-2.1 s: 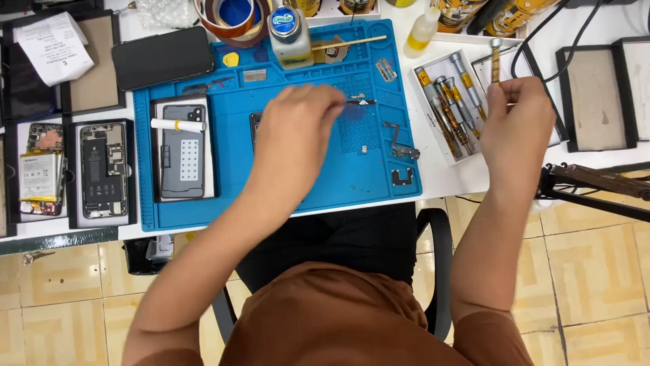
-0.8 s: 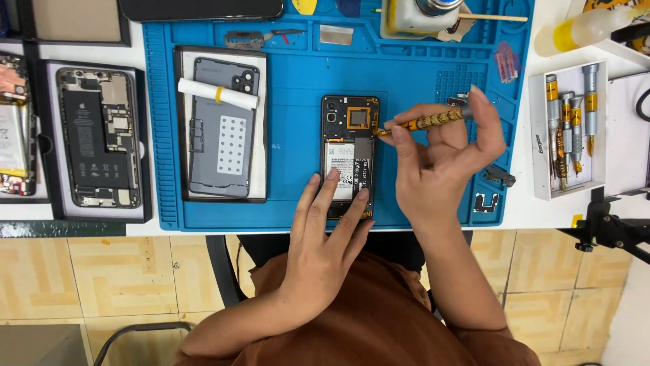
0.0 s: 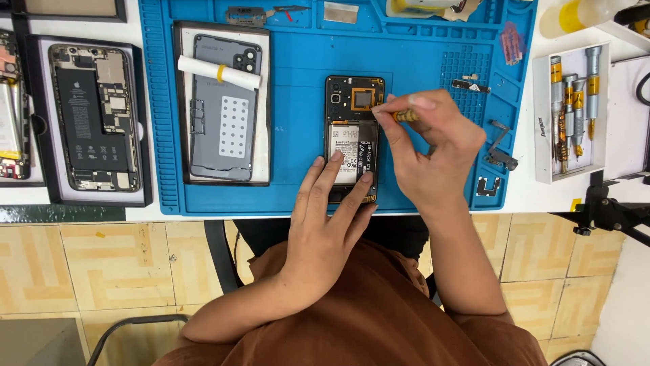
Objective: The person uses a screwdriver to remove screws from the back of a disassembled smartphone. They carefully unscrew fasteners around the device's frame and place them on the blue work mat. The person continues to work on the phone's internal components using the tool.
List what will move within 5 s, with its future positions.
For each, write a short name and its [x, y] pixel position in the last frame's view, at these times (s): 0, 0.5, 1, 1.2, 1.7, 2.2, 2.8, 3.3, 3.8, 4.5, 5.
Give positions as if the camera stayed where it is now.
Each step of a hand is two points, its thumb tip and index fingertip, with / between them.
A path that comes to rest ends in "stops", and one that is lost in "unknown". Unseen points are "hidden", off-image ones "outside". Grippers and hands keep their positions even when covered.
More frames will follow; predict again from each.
gold patterned precision screwdriver: [403, 116] [413, 120] [440, 148] [436, 146] [437, 151] [447, 147] [437, 146] [427, 128] [450, 112] [366, 117] [351, 137]
left hand: [372, 203]/[370, 178] [375, 211]/[374, 184] [430, 188]/[430, 74] [358, 232]/[378, 162] [397, 225]/[374, 84] [412, 217]/[393, 141] [409, 203]/[381, 89] [364, 165]/[358, 148] [380, 139]/[371, 134] [238, 136]/[230, 128] [358, 148]/[370, 73]
right hand: [384, 113]/[412, 99] [406, 126]/[434, 100] [462, 173]/[433, 121] [462, 181]/[435, 124] [474, 190]/[433, 123] [482, 175]/[447, 121] [462, 175]/[438, 118] [418, 137]/[442, 105] [418, 122]/[510, 73] [342, 125]/[379, 99] [361, 174]/[360, 123]

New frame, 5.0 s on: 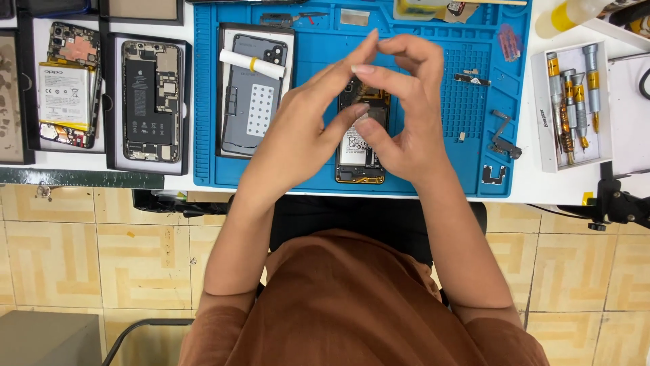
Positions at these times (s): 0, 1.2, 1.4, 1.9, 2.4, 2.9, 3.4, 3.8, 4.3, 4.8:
gold patterned precision screwdriver: [355, 89] [373, 90] [374, 87] [371, 78] [398, 63] [399, 64] [400, 64] [378, 67] [364, 81] [367, 90]
left hand: [363, 107]/[371, 35] [313, 126]/[321, 86] [355, 154]/[342, 59] [327, 127]/[320, 101] [351, 100]/[348, 95] [348, 79]/[343, 96] [351, 85]/[348, 106] [244, 102]/[239, 99] [244, 97]/[251, 86] [333, 132]/[329, 122]
right hand: [362, 116]/[361, 73] [398, 113]/[372, 69] [396, 112]/[370, 71] [352, 97]/[374, 55] [377, 79]/[422, 28] [379, 78]/[427, 24] [378, 79]/[426, 26] [359, 88]/[394, 40] [351, 98]/[371, 55] [354, 103]/[377, 69]

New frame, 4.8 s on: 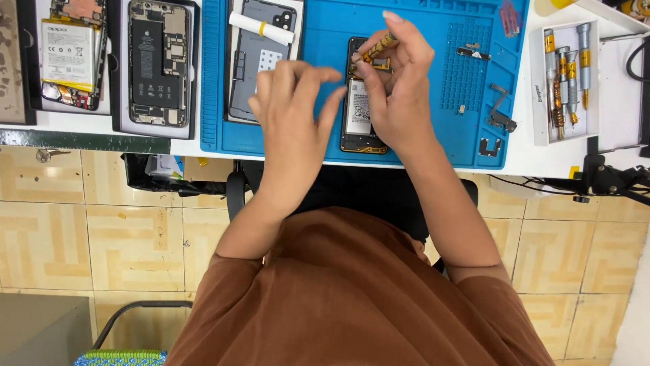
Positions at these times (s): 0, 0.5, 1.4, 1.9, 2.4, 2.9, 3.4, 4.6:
gold patterned precision screwdriver: [377, 48] [383, 39] [366, 42] [357, 39] [372, 36] [381, 29] [367, 30] [368, 40]
left hand: [341, 90]/[339, 79] [403, 275]/[403, 269] [336, 44]/outside [334, 52]/outside [387, 46]/[389, 12] [369, 54]/[373, 39] [338, 71]/outside [384, 63]/[371, 20]
right hand: [362, 63]/[389, 23] [366, 58]/[400, 9] [359, 52]/[370, 11] [357, 48]/[360, 18] [388, 48]/[372, 16] [393, 60]/[371, 30] [382, 58]/[363, 29] [359, 60]/[371, 27]

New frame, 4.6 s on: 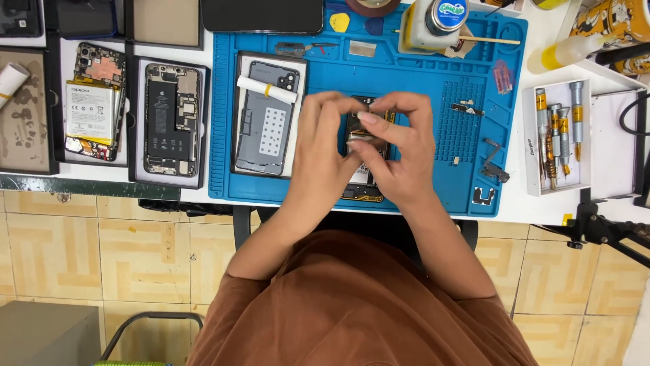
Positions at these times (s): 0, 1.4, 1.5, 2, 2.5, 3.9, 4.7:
gold patterned precision screwdriver: [360, 124] [387, 108] [399, 104] [409, 96] [398, 100] [394, 112] [393, 120]
opened black smartphone with white battery and orange tape: [365, 149] [365, 149] [365, 149] [366, 149] [367, 147] [378, 156] [378, 156]
left hand: [377, 137]/[362, 107] [346, 133]/[344, 123] [347, 131]/[347, 125] [340, 131]/[346, 129] [347, 126]/[345, 124] [355, 133]/[361, 92] [403, 124]/[415, 83]
right hand: [352, 138]/[362, 116] [377, 117]/[421, 79] [387, 111]/[433, 76] [392, 106]/[431, 75] [390, 108]/[419, 78] [391, 120]/[402, 91] [414, 137]/[390, 104]

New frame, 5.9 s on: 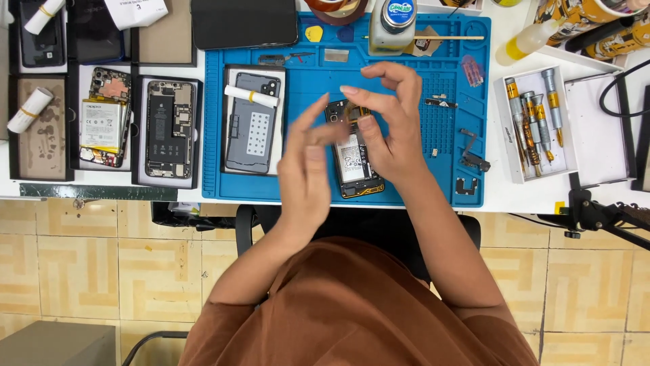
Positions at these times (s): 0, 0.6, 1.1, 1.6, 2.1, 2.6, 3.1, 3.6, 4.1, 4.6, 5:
gold patterned precision screwdriver: [351, 107] [354, 92] [390, 72] [374, 81] [369, 87] [363, 84] [348, 93] [363, 88] stops
left hand: [315, 148]/[323, 101] [317, 121]/[318, 115] [343, 106]/[334, 105] [341, 98]/[332, 101] [333, 94]/[333, 103] [240, 129]/[232, 130] [299, 93]/[296, 57] [374, 111]/[378, 50] [342, 152]/[340, 96] [315, 109]/[329, 68] [339, 95]/[333, 45]
right hand: [365, 116]/[347, 91] [351, 103]/[363, 62] [374, 85]/[412, 44] [363, 93]/[381, 63] [359, 96]/[377, 63] [349, 91]/[366, 63] [357, 104]/[348, 81] [381, 103]/[364, 70] [391, 108]/[364, 62] [391, 108]/[366, 70] [377, 101]/[359, 71]

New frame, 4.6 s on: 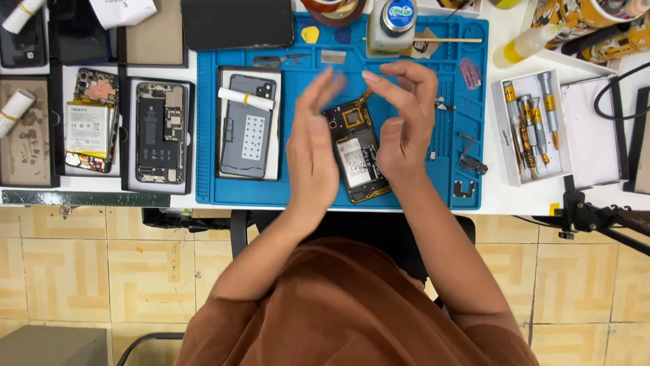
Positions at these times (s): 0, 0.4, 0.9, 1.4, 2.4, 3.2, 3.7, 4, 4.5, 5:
gold patterned precision screwdriver: [366, 96] [365, 95] [386, 78] [396, 76] [370, 91] [365, 83] [360, 88] [369, 83] [375, 86] [378, 85]
left hand: [318, 120]/[330, 75] [341, 106]/[335, 52] [345, 112]/[347, 95] [353, 106]/[351, 102] [254, 121]/[249, 118] [363, 237]/[369, 229] [381, 306]/[411, 284] [351, 61]/[363, 16] [352, 98]/[366, 57] [351, 107]/[360, 70]
right hand: [395, 119]/[369, 78] [381, 111]/[362, 79] [367, 89]/[403, 50] [379, 82]/[419, 47] [349, 95]/[374, 73] [356, 88]/[376, 62] [360, 92]/[364, 69] [385, 94]/[378, 64] [394, 100]/[377, 64] [399, 96]/[383, 61]

